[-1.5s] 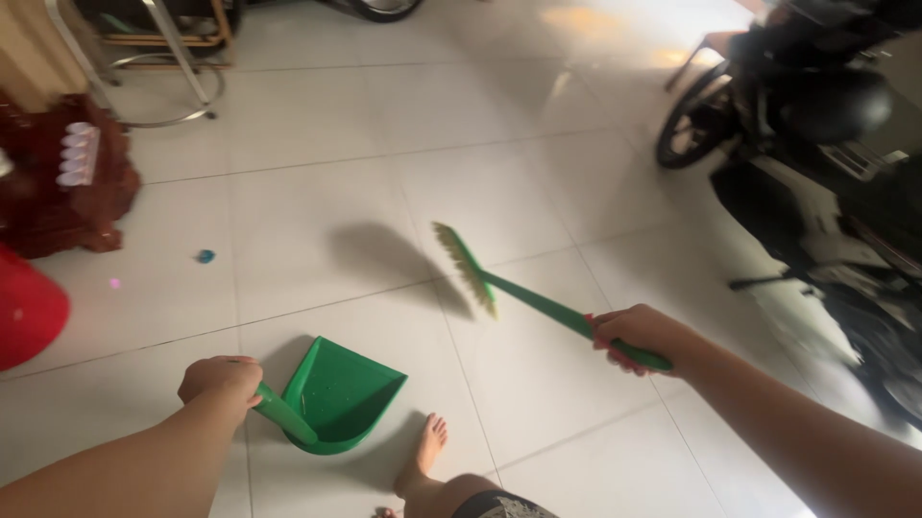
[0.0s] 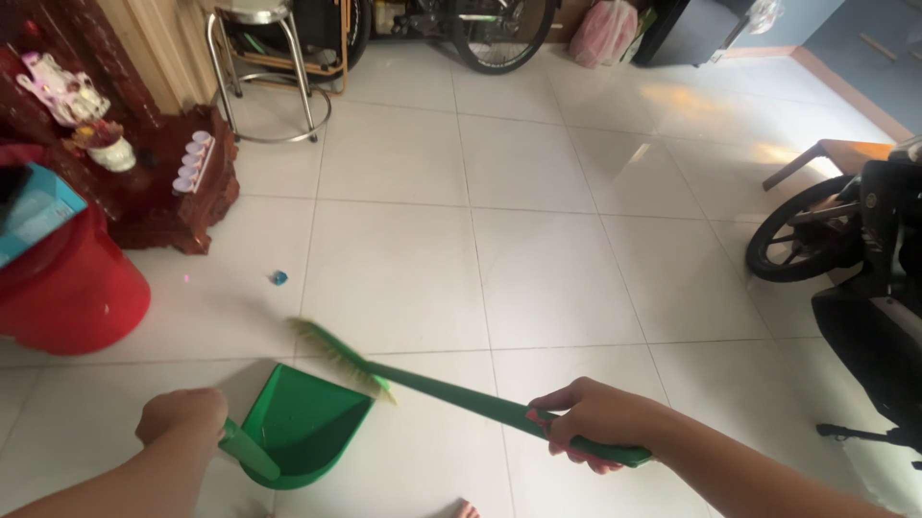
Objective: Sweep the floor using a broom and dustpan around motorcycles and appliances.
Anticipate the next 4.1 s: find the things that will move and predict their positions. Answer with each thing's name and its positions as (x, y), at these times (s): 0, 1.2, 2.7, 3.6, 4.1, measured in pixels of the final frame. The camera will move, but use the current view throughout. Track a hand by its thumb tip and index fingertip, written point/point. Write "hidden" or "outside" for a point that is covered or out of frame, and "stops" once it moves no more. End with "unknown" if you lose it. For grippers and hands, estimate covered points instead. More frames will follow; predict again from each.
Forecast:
green broom with yellow bristles: (411, 380) (87, 240) (49, 262) (126, 417) outside
green long-handled dustpan: (300, 429) (71, 376) (24, 339) outside outside
left hand: (206, 396)/(205, 411) outside outside outside outside
right hand: (561, 447)/(532, 422) (188, 290)/(197, 278) (138, 304)/(167, 290) outside outside

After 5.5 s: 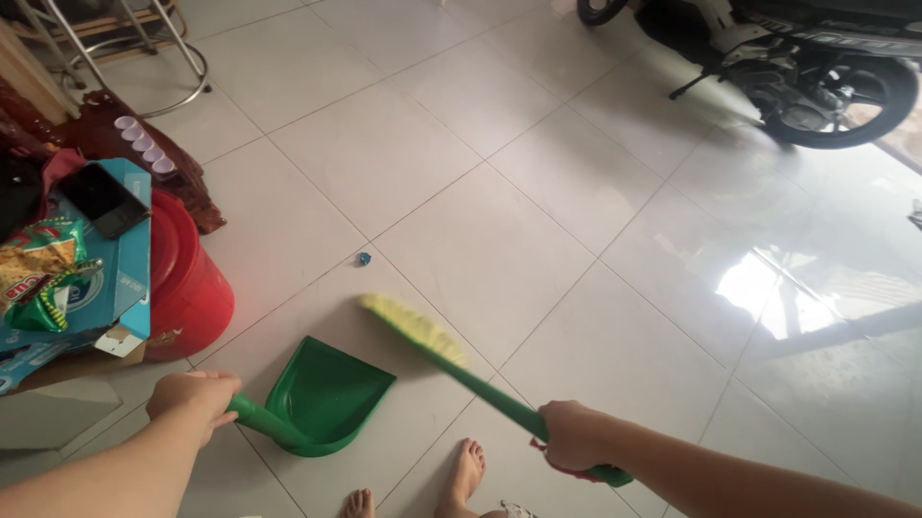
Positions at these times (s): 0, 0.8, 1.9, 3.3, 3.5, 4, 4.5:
green broom with yellow bristles: (461, 374) (527, 400) (631, 436) outside outside outside outside
green long-handled dustpan: (323, 400) (315, 401) (436, 387) (709, 498) (726, 490) (656, 417) (744, 420)
left hand: (234, 384)/(231, 380) (223, 378)/(220, 371) (361, 309)/(348, 312) (675, 398)/(671, 383) (686, 397)/(683, 382) (636, 345)/(635, 336) (712, 340)/(714, 332)
right hand: (560, 445)/(547, 444) outside outside outside outside outside outside

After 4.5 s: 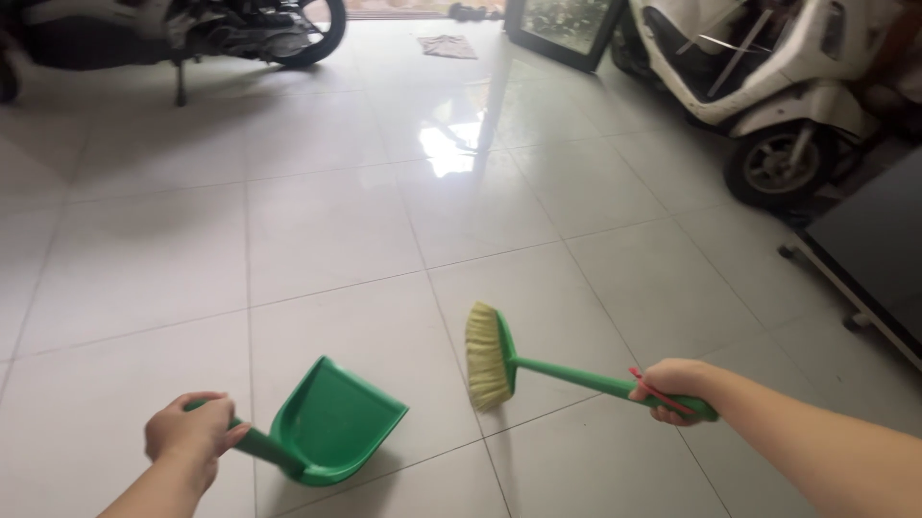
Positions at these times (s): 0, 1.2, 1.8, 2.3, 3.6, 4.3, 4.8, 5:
green broom with yellow bristles: (540, 367) (688, 321) (713, 366) (733, 324) (840, 239) (822, 236) (816, 242) (828, 226)
green long-handled dustpan: (334, 424) (527, 340) (592, 310) (601, 291) (657, 245) (698, 246) stops
left hand: (226, 413)/(225, 400) (451, 312)/(454, 304) (524, 272)/(526, 266) (543, 255)/(548, 248) (630, 212)/(630, 208) (663, 219)/(661, 215) stops
right hand: (635, 396)/(647, 402) (790, 368)/(775, 360) (904, 422)/(876, 411) (852, 393)/(827, 375) (902, 281)/(897, 285) (868, 268)/(868, 272) outside/(910, 263) outside

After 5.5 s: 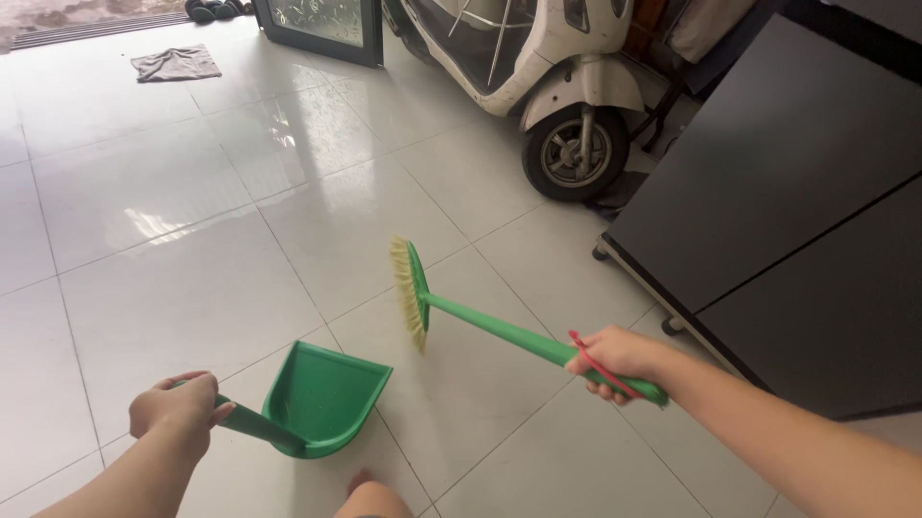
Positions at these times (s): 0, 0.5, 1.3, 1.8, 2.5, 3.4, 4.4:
green broom with yellow bristles: (468, 315) (482, 227) (481, 164) (460, 147) (447, 129) (499, 173) (664, 286)
green long-handled dustpan: (320, 401) (322, 322) (373, 224) (399, 201) (397, 204) (408, 227) (528, 285)
left hand: (211, 388)/(212, 379) (247, 300)/(246, 295) (329, 200)/(329, 198) (346, 178)/(342, 179) (342, 182)/(338, 183) (354, 220)/(353, 215) (471, 256)/(475, 249)
right hand: (569, 370)/(566, 368) (548, 267)/(543, 262) (531, 186)/(528, 191) (552, 148)/(533, 149) (500, 128)/(494, 134) (586, 193)/(584, 204) (763, 329)/(773, 349)

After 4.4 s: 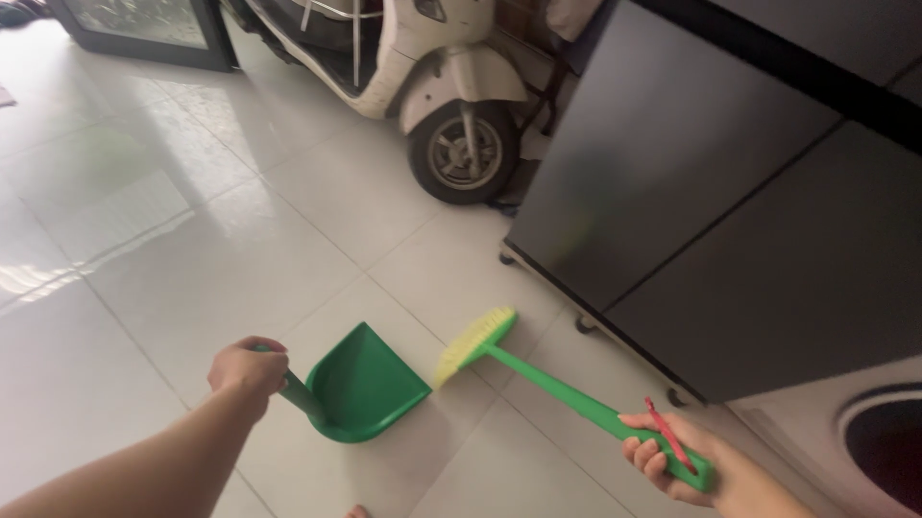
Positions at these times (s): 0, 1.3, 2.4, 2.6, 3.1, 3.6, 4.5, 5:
green broom with yellow bristles: (519, 366) (699, 502) outside outside outside outside outside outside
green long-handled dustpan: (363, 386) outside outside outside outside outside outside outside
left hand: (277, 368)/(284, 355) outside/(487, 503) outside outside outside outside outside outside
right hand: (627, 415)/(640, 438) outside outside outside outside outside outside outside

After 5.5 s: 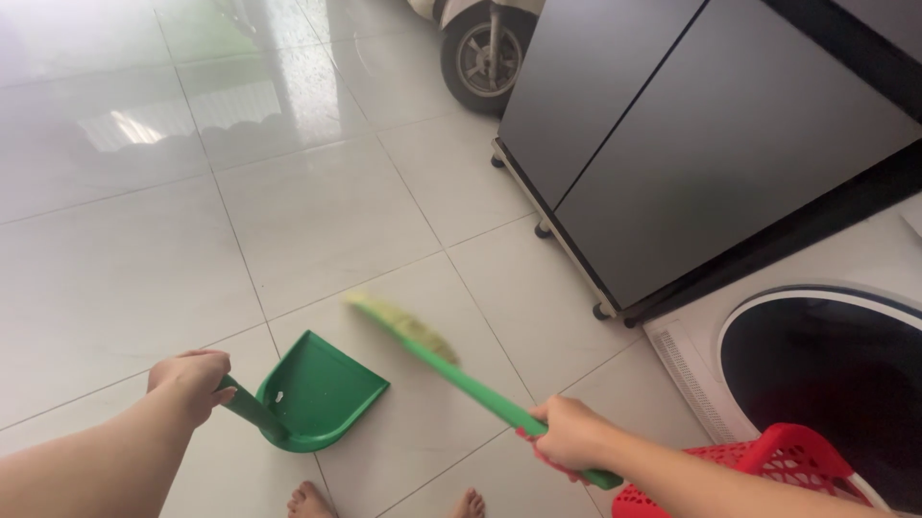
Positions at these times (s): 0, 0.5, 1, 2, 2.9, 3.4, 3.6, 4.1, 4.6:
green broom with yellow bristles: (447, 371) (384, 317) (324, 244) (299, 345) outside outside outside outside outside
green long-handled dustpan: (317, 394) (288, 390) (175, 408) (153, 402) (336, 495) (409, 501) (408, 508) outside outside
left hand: (226, 366)/(228, 362) (182, 380)/(186, 372) (43, 403)/(41, 396) (23, 402)/(24, 399) (237, 466)/(242, 454) (340, 449)/(342, 444) (348, 449)/(350, 443) (357, 458)/(363, 452) (385, 481)/(390, 480)
right hand: (545, 444)/(525, 435) (511, 403)/(500, 375) (387, 290)/(396, 300) (445, 439)/(449, 407) outside outside outside outside outside

